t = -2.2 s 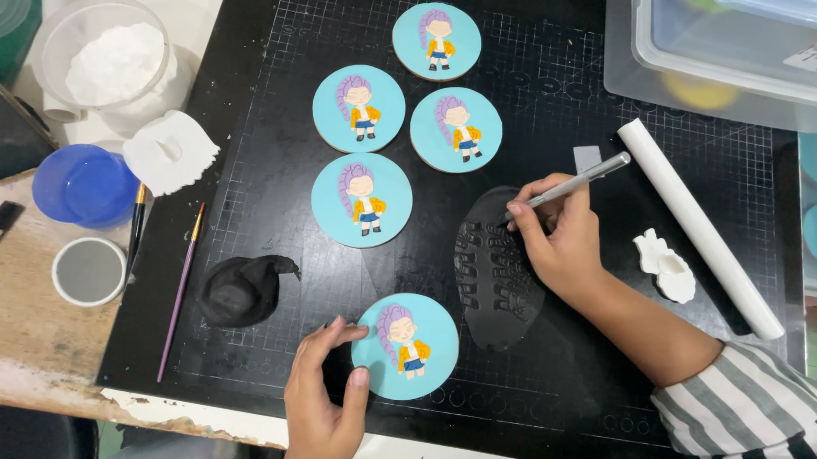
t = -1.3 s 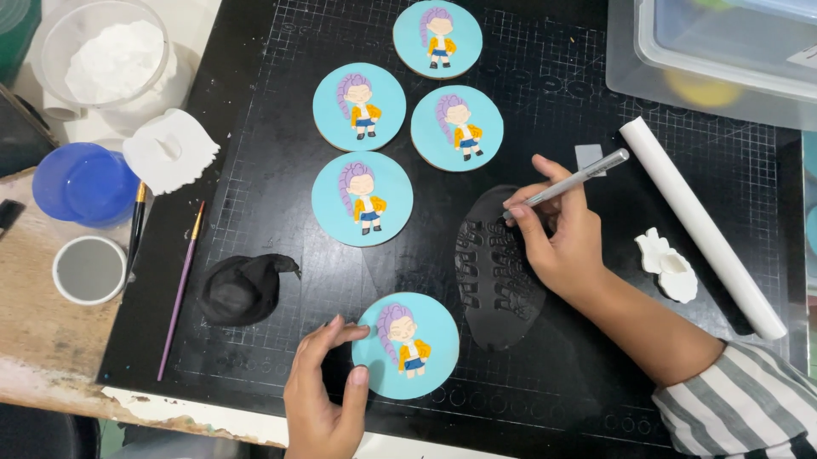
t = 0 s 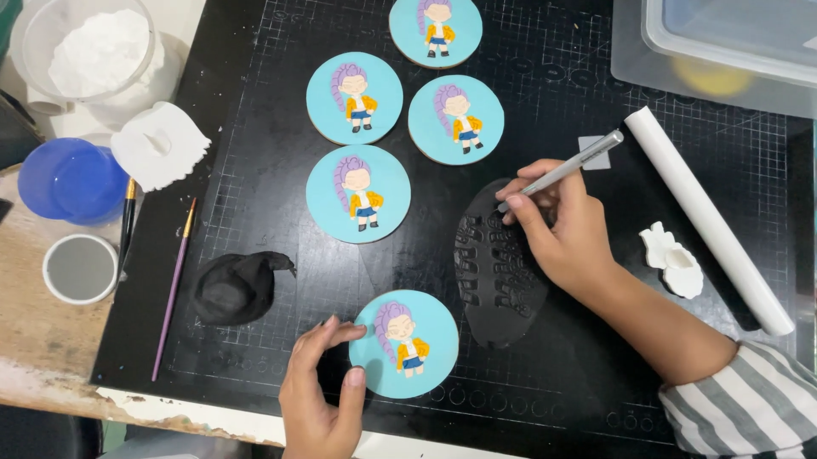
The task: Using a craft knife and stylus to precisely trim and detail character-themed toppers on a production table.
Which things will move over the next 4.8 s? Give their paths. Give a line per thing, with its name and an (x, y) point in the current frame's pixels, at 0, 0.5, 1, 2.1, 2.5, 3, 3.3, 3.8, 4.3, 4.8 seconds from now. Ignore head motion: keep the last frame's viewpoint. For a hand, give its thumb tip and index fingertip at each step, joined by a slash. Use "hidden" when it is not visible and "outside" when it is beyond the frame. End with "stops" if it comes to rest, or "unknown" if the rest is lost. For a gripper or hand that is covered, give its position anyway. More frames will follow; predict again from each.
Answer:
silver craft knife: (559, 173) (545, 194) (538, 233) (536, 232) (537, 241) (547, 299) (549, 300) (553, 302) (570, 289) (576, 282)
right hand: (515, 196)/(522, 175) (509, 215)/(518, 178) (513, 235)/(505, 222) (513, 233)/(505, 220) (514, 241)/(507, 228) (524, 291)/(513, 277) (526, 292)/(519, 282) (532, 292)/(524, 282) (546, 283)/(538, 274) (551, 277)/(540, 271)

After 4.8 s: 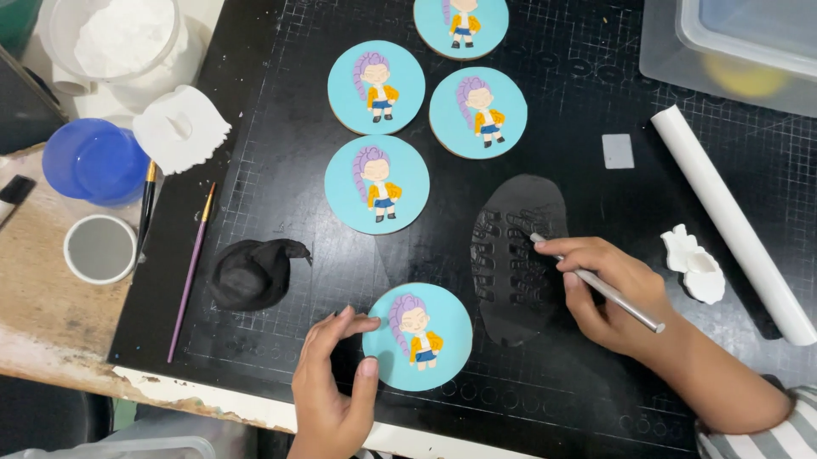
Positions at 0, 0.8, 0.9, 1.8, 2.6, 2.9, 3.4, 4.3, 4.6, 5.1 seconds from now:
silver craft knife: (596, 282) (623, 222) (621, 223) (620, 225) (618, 220) (618, 216) (617, 207) (615, 200) (618, 197) (523, 285)
tiny black fondant boot: hidden hidden hidden hidden hidden hidden hidden hidden (521, 216) (454, 361)
left hand: (368, 358)/(350, 312) (367, 360)/(346, 309) (368, 361)/(347, 310) (368, 360)/(348, 311) (369, 360)/(350, 310) (369, 360)/(350, 310) (368, 358)/(349, 309) (366, 358)/(346, 309) (366, 358)/(346, 309) (364, 370)/(365, 328)
right hand: (570, 275)/(559, 270) (584, 218)/(607, 214) (581, 218)/(603, 215) (581, 221)/(601, 217) (584, 217)/(601, 212) (581, 214)/(597, 207) (583, 206)/(601, 202) (586, 197)/(601, 194) (595, 193)/(607, 189) (506, 304)/(516, 217)

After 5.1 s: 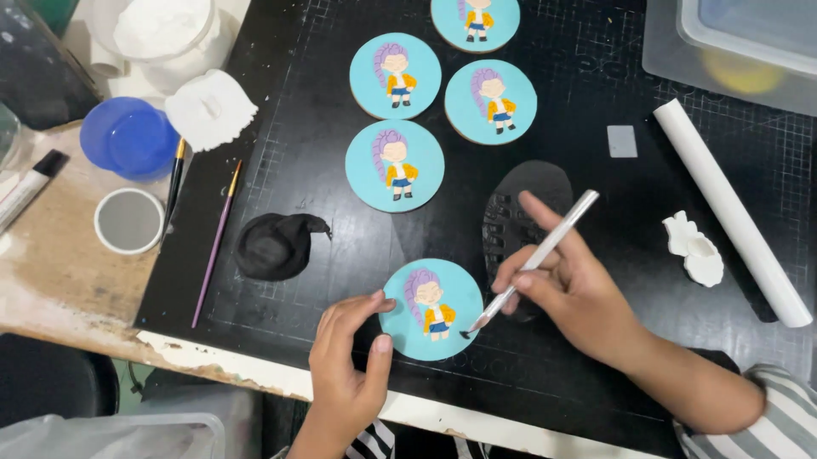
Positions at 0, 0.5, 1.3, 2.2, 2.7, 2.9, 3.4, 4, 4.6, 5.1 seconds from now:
silver craft knife: (534, 261) (439, 268) (430, 270) (434, 282) (432, 282) (433, 284) (499, 276) (527, 415) (513, 418) (509, 423)
tiny black fondant boot: (466, 334) (415, 352) (413, 340) (407, 333) (406, 330) (407, 330) (414, 335) hidden hidden (433, 346)
left hand: (382, 335)/(384, 298) (402, 367)/(400, 366) (416, 370)/(416, 346) (417, 371)/(415, 352) (424, 378)/(423, 353) (424, 377)/(423, 352) (421, 378)/(421, 352) (423, 368)/(421, 344) (426, 375)/(423, 342) (413, 377)/(409, 345)
right hand: (517, 280)/(527, 198) (428, 292)/(424, 218) (424, 297)/(413, 221) (428, 310)/(411, 237) (426, 310)/(408, 241) (428, 311)/(410, 242) (475, 306)/(464, 248) (505, 405)/(503, 403) (494, 421)/(483, 404) (482, 430)/(485, 411)

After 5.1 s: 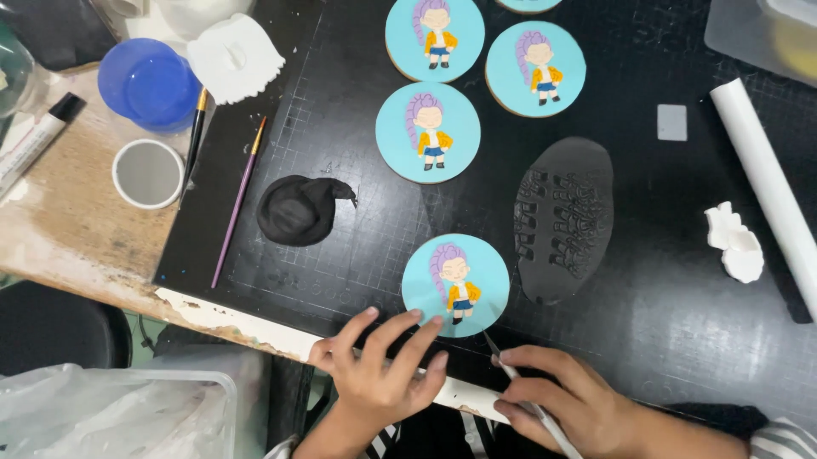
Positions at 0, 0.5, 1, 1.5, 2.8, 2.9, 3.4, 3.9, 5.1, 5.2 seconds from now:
silver craft knife: (532, 405) (537, 405) (507, 403) (503, 402) (544, 417) (554, 432) (571, 451) (526, 399) (512, 404) (513, 404)
left hand: (442, 354)/(437, 321) (469, 340)/(429, 280) (475, 373)/(466, 357) (475, 374)/(469, 342) (479, 386)/(466, 356) (490, 410)/(474, 360) (499, 431)/(488, 420) (498, 410)/(453, 399) (490, 400)/(450, 395) (490, 400)/(448, 396)
right hand: (503, 411)/(508, 392) (514, 387)/(520, 398) (487, 391)/(500, 399) (482, 390)/(495, 397) (518, 404)/(540, 419) (524, 423)/(548, 439) outside (506, 392)/(518, 401) (491, 393)/(502, 396) (491, 393)/(503, 396)

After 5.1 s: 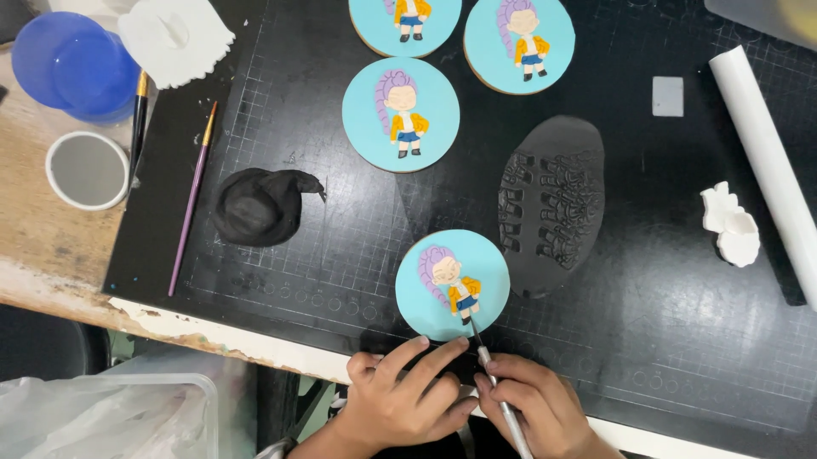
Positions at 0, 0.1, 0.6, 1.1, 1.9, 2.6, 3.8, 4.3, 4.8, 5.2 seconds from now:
silver craft knife: (500, 398) (501, 398) (514, 400) (563, 451) (506, 397) (502, 395) (586, 395) (769, 175) (674, 164) (660, 176)
left hand: (477, 398)/(435, 393) (476, 398)/(433, 394) (475, 410)/(434, 395) (490, 440)/(446, 441) (459, 414)/(460, 410) (456, 410)/(461, 409) (464, 393)/(466, 389) (455, 364)/(446, 347) (450, 375)/(445, 365) (444, 378)/(443, 371)
right hand: (479, 387)/(490, 391) (479, 387)/(491, 391) (492, 392)/(506, 399) (524, 458)/outside (485, 394)/(503, 404) (482, 396)/(494, 402) (562, 388)/(582, 405) (695, 163)/(711, 149) (601, 171)/(644, 151) (584, 181)/(608, 164)

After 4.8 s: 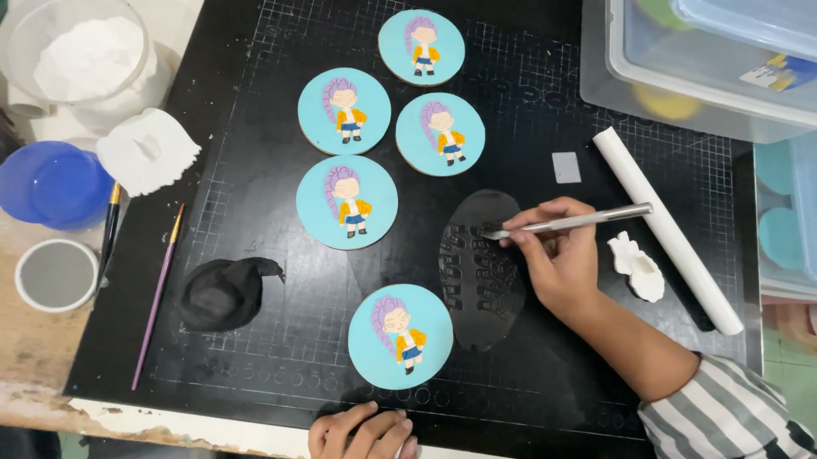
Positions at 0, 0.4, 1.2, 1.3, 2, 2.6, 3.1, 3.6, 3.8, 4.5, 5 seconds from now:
silver craft knife: (571, 222) (563, 232) (557, 235) (557, 234) (558, 237) (554, 235) (552, 255) (552, 255) (552, 253) (549, 262) (577, 202)
left hand: (413, 431)/(409, 421) (407, 434)/(407, 428) (407, 439)/(406, 427) (405, 439)/(405, 428) (408, 441)/(404, 427) (404, 443)/(404, 428) (402, 449)/(404, 429) (405, 445)/(406, 429) (406, 444)/(405, 430) (402, 448)/(404, 433) (409, 441)/(403, 429)
right hand: (518, 231)/(546, 214) (508, 240)/(522, 225) (506, 241)/(519, 222) (505, 242)/(518, 221) (505, 245)/(518, 220) (523, 245)/(524, 205) (515, 257)/(538, 245) (516, 256)/(531, 238) (517, 256)/(530, 232) (509, 262)/(525, 248) (541, 204)/(550, 202)

